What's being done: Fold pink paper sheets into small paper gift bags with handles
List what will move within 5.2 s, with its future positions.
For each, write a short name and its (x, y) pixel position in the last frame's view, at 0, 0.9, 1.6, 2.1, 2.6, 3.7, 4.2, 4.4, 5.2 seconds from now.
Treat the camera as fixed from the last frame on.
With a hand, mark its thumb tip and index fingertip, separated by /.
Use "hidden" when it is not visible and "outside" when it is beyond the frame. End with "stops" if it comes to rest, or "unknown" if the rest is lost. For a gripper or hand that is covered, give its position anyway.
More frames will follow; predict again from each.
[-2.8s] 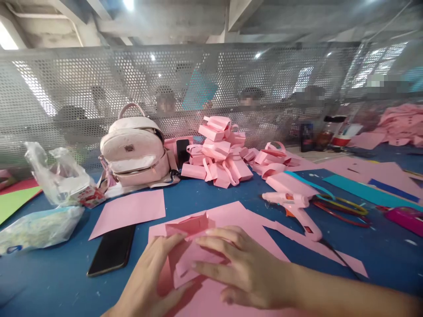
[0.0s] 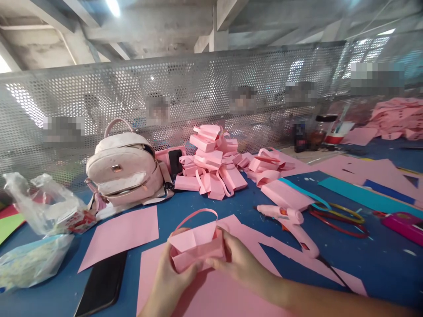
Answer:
pink paper gift bag: (197, 247) (198, 242) (199, 257) (198, 249) (197, 244) (191, 257) (188, 255) (189, 256) (191, 271)
left hand: (198, 255)/(188, 237) (185, 247)/(185, 228) (201, 267)/(190, 237) (193, 262)/(192, 250) (186, 255)/(190, 238) (195, 270)/(192, 243) (189, 269)/(191, 247) (191, 272)/(195, 246) (181, 249)/(185, 233)
right hand: (206, 257)/(207, 238) (217, 242)/(222, 247) (205, 268)/(204, 250) (211, 253)/(219, 247) (213, 250)/(213, 248) (212, 256)/(203, 238) (212, 259)/(203, 240) (211, 254)/(203, 240) (209, 283)/(198, 264)

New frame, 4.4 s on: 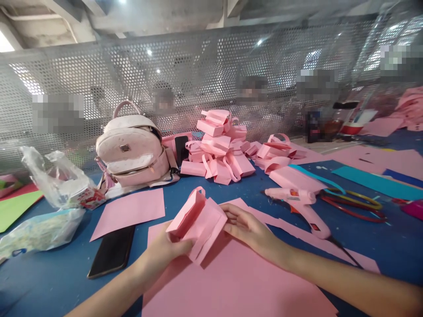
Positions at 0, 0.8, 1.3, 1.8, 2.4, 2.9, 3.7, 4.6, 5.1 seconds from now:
pink paper gift bag: (198, 226) (200, 239) (205, 225) (208, 228) (210, 244) (219, 253) (214, 258) (216, 241) (216, 233)
left hand: (200, 239)/(204, 219) (191, 218)/(193, 207) (205, 237)/(183, 195) (196, 228)/(196, 213) (184, 219)/(209, 219) (199, 221)/(225, 222) (204, 226)/(224, 227) (199, 215)/(228, 218) (209, 229)/(227, 220)
right hand: (221, 223)/(212, 214) (218, 250)/(207, 233) (220, 232)/(219, 227) (225, 220)/(226, 239) (235, 262)/(207, 240) (232, 271)/(205, 240) (231, 299)/(216, 275) (220, 270)/(216, 261) (222, 264)/(218, 259)

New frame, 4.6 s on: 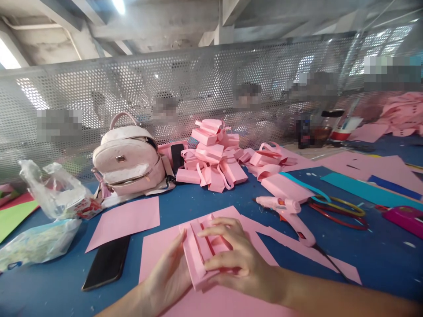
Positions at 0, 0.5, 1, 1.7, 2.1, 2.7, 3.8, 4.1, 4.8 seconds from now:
pink paper gift bag: (204, 252) (204, 245) (207, 242) (204, 243) (206, 250) (204, 248) (205, 252) stops
left hand: (189, 227)/(215, 229) (197, 240)/(215, 231) (204, 240)/(216, 222) (204, 246)/(216, 221) (203, 251)/(216, 225) (196, 249)/(207, 231) (199, 254)/(209, 236) (200, 256)/(212, 237) (203, 259)/(194, 230)
right hand: (206, 281)/(203, 272) (209, 275)/(205, 270) (222, 258)/(205, 257) (221, 253)/(198, 234) (218, 258)/(201, 227) (216, 261)/(204, 218) (216, 273)/(207, 220) (216, 275)/(207, 221) (214, 269)/(203, 221)

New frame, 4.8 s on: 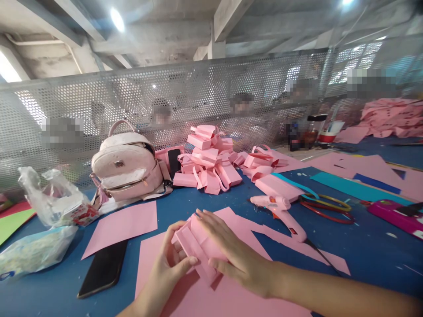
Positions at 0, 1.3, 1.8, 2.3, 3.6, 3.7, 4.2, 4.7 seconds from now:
left hand: (198, 252)/(190, 227) (187, 241)/(190, 225) (186, 241)/(188, 225) (183, 241)/(185, 222) (186, 243)/(189, 225) (187, 244)/(189, 225) (187, 243)/(188, 224) (186, 245)/(183, 216)
right hand: (209, 262)/(199, 218) (213, 258)/(196, 220) (210, 260)/(194, 224) (208, 256)/(191, 232) (206, 275)/(208, 243) (206, 272)/(209, 244) (205, 258)/(208, 247) (206, 242)/(226, 245)

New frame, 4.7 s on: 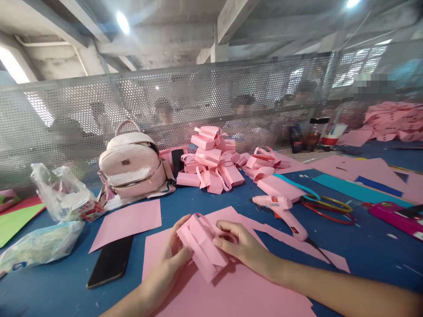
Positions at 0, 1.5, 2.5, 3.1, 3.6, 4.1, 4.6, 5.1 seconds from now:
pink paper gift bag: (204, 247) (187, 225) (184, 215) (203, 107) (207, 113) (212, 118) (216, 123) (216, 123)
left hand: (191, 240)/(188, 212) (188, 241)/(197, 223) (177, 229)/(182, 228) (178, 229)/(184, 220) (178, 226)/(186, 219) (181, 228)/(188, 221) (184, 233)/(193, 231) (173, 266)/(169, 242)
right hand: (211, 237)/(230, 240) (173, 187)/(174, 189) (176, 219)/(176, 208) (200, 104)/(199, 98) unknown

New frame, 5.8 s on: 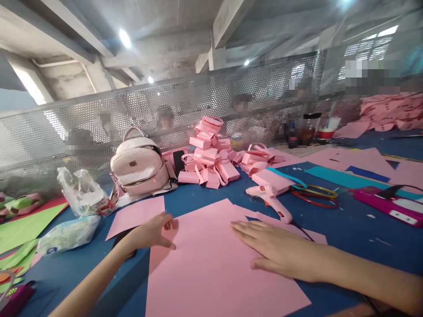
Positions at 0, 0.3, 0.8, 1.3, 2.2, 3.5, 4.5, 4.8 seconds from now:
small pink paper sheet: (137, 214) (137, 214) (137, 214) (137, 210) (137, 204) (138, 203) (136, 207) (136, 207)
left hand: (177, 247)/(173, 230) (185, 243)/(181, 226) (169, 231)/(167, 224) (134, 231)/(136, 214) (132, 212)/(134, 193) (127, 211)/(129, 192) (166, 236)/(169, 221) (179, 245)/(180, 222)

